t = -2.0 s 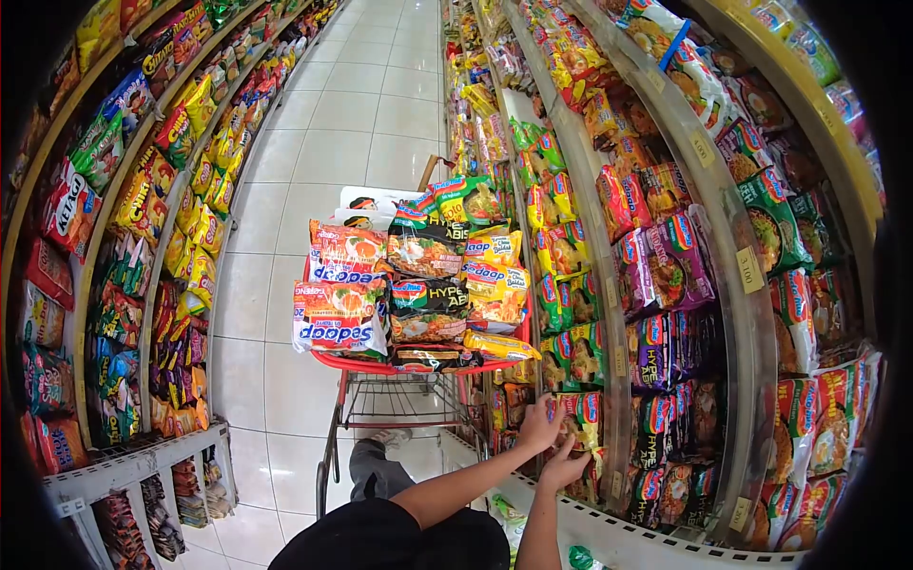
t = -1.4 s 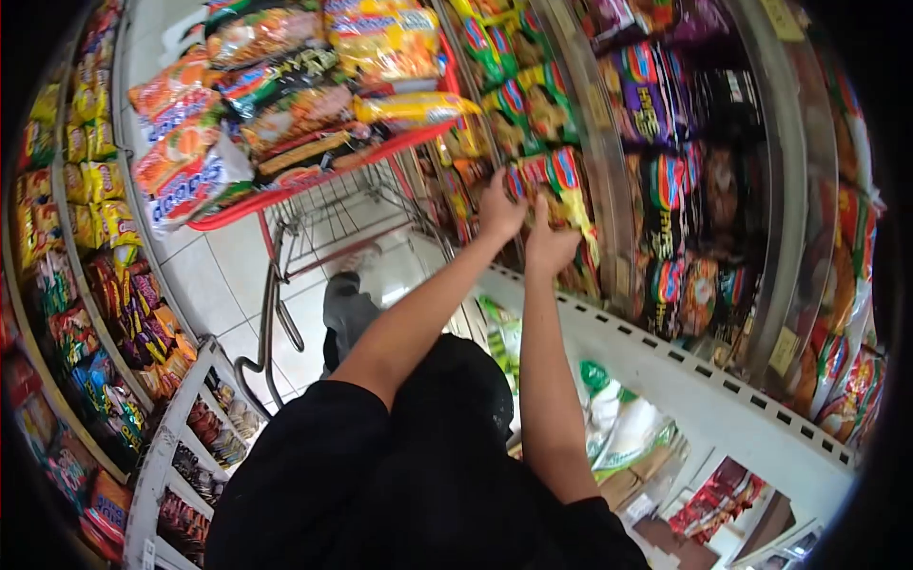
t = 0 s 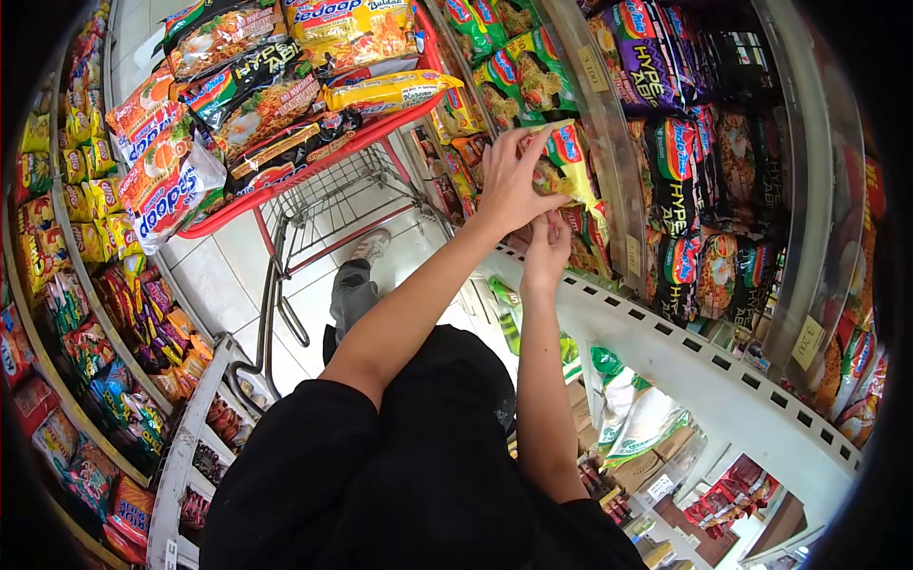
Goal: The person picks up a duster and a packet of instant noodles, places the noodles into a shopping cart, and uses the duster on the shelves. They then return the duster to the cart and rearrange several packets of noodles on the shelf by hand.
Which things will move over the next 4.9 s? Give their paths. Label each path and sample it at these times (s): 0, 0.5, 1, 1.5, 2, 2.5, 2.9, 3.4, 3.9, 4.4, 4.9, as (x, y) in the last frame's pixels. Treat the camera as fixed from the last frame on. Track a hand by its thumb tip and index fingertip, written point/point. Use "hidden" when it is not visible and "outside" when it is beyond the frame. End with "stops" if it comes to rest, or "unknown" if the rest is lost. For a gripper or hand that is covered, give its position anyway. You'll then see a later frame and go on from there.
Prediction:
left hand: (563, 201)/(551, 128) (569, 177)/(543, 121) (566, 166)/(563, 161) (573, 170)/(568, 170) (570, 170)/(561, 149) (590, 163)/(570, 141) (583, 151)/(577, 146) (589, 151)/(577, 153) (587, 149)/(583, 159) (589, 167)/(572, 152) (592, 172)/(573, 146)
right hand: (543, 210)/(545, 211) (569, 192)/(561, 197) (584, 190)/(564, 188) (557, 223)/(535, 221) (541, 235)/(525, 235) (535, 256)/(521, 257) (519, 258)/(505, 261) (504, 259)/(494, 261) (503, 258)/(494, 262) (505, 263)/(496, 266) (500, 265)/(493, 268)

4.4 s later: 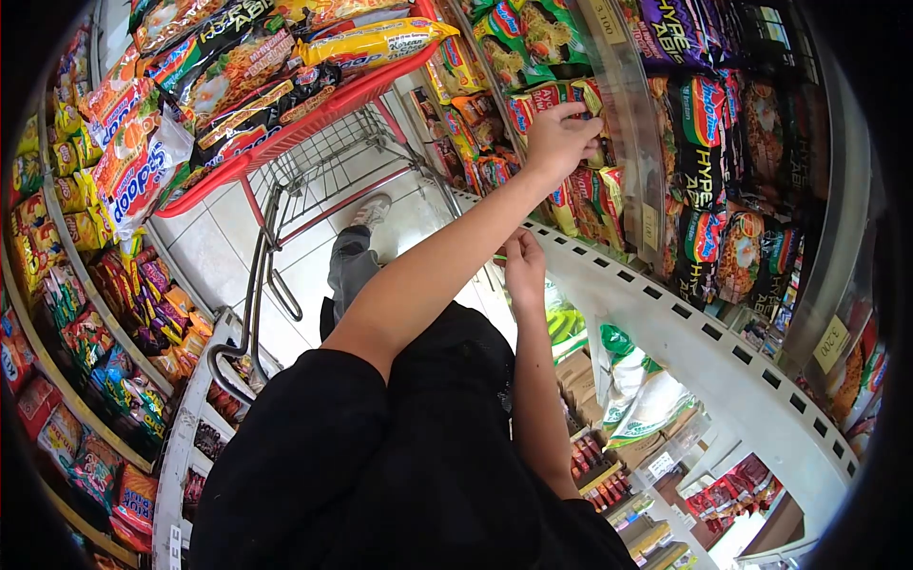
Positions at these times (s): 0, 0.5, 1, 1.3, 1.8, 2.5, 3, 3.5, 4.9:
yellow and red Indomie Ayam Bawang noodle packet: (591, 123) (596, 127) (594, 122) (594, 126) (596, 125) (587, 118) (594, 120) (582, 121) (552, 137)
left hand: (602, 127)/(583, 111) (606, 132)/(584, 104) (601, 121)/(599, 118) (603, 117)/(598, 117) (606, 103)/(602, 114) (585, 94)/(600, 117) (599, 108)/(606, 124) (577, 108)/(555, 104) (517, 121)/(518, 126)
right hand: (509, 229)/(499, 233) (504, 232)/(496, 235) (503, 234)/(495, 237) (573, 220)/(569, 204) (620, 212)/(613, 200) (560, 217)/(546, 204) (545, 217)/(536, 208) (529, 220)/(520, 213) (544, 169)/(539, 166)

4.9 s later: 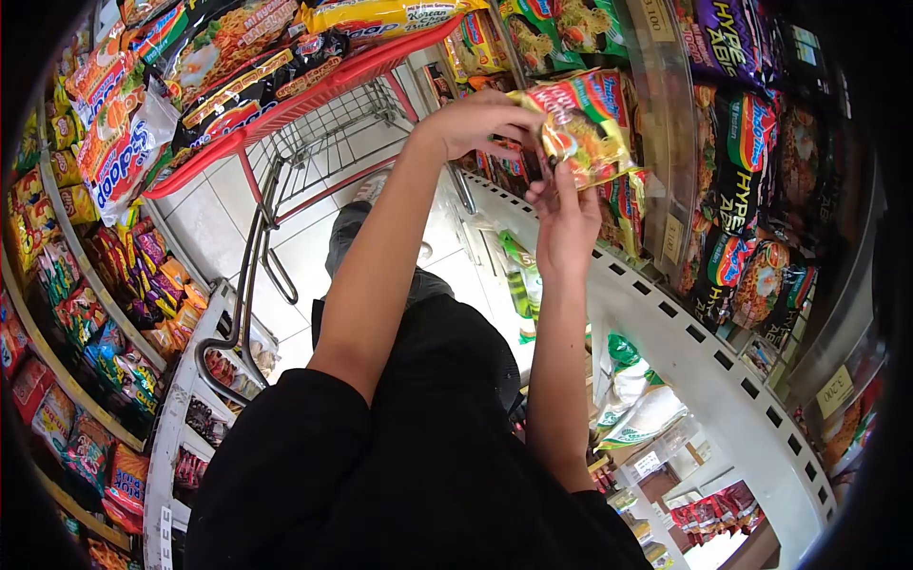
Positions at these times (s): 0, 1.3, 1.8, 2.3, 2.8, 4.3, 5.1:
yellow and red Indomie Ayam Bawang noodle packet: (579, 131) (510, 268) (505, 266) (500, 271) (493, 266) (563, 192) (560, 102)
left hand: (544, 110)/(542, 114) (635, 153)/(636, 131) (660, 131)/(683, 102) (664, 125)/(684, 106) (657, 132)/(689, 108) (577, 114)/(565, 92) (549, 94)/(539, 77)
right hand: (569, 165)/(563, 161) (527, 294)/(534, 294) (521, 285)/(531, 283) (509, 292)/(522, 287) (501, 285)/(512, 283) (586, 231)/(564, 216) (589, 173)/(607, 156)

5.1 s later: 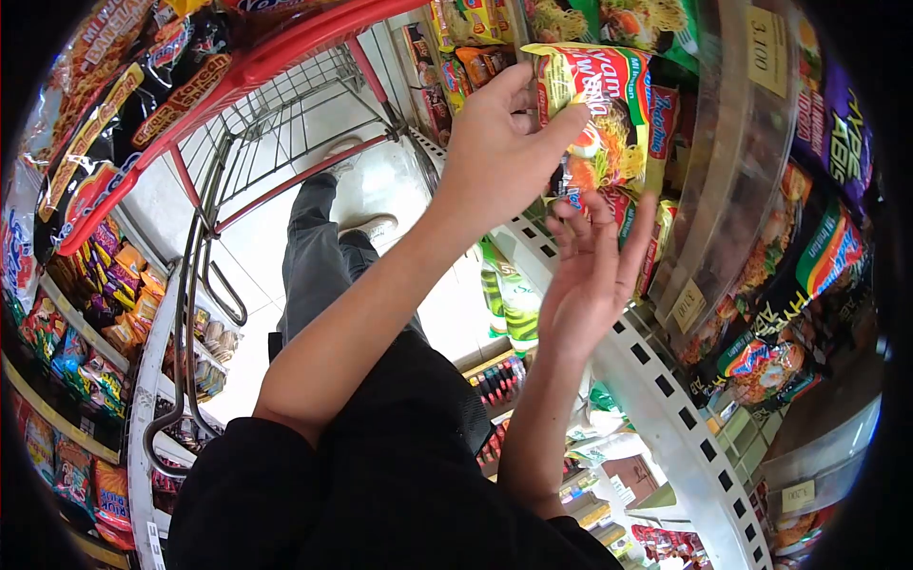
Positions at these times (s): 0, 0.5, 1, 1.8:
yellow and red Indomie Ayam Bawang noodle packet: (596, 123) (628, 131) (676, 135) (683, 139)
left hand: (585, 110)/(570, 77) (626, 137)/(613, 98) (673, 154)/(659, 125) (667, 161)/(661, 129)
right hand: (615, 226)/(635, 194) (585, 253)/(593, 224) (545, 269)/(551, 244) (534, 285)/(543, 259)

